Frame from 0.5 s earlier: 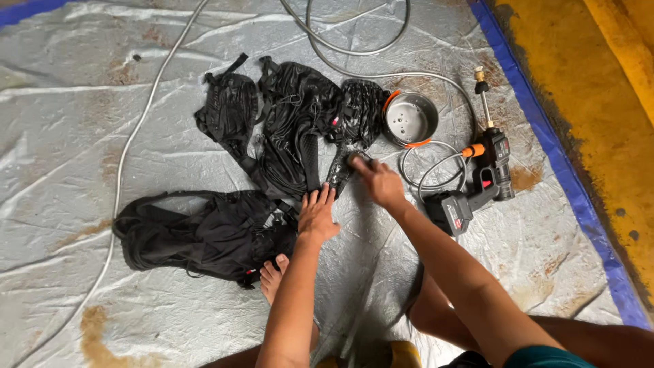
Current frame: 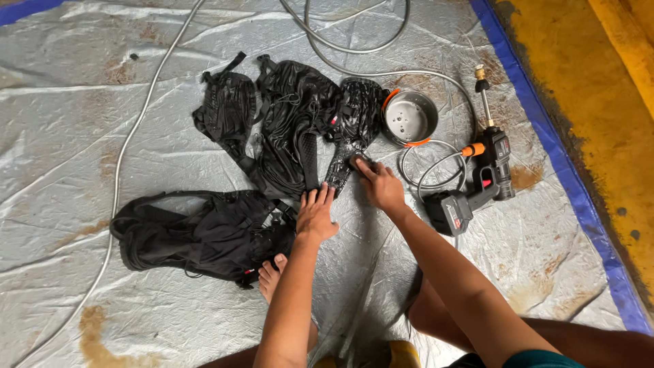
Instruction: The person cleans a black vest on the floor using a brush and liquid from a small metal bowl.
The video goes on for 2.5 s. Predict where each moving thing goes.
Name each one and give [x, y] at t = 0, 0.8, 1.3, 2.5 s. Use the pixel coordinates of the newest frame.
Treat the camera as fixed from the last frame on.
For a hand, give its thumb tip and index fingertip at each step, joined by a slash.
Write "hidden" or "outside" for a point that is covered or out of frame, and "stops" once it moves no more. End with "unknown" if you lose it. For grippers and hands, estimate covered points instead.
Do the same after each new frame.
scrubbing brush: [361, 163] [334, 173] [352, 153] [351, 154]
left hand: [336, 224]/[332, 189] [313, 205]/[319, 184] [307, 170]/[297, 153] [323, 153]/[306, 125]
right hand: [362, 181]/[356, 160] [331, 188]/[338, 168] [351, 171]/[362, 155] [347, 169]/[365, 145]

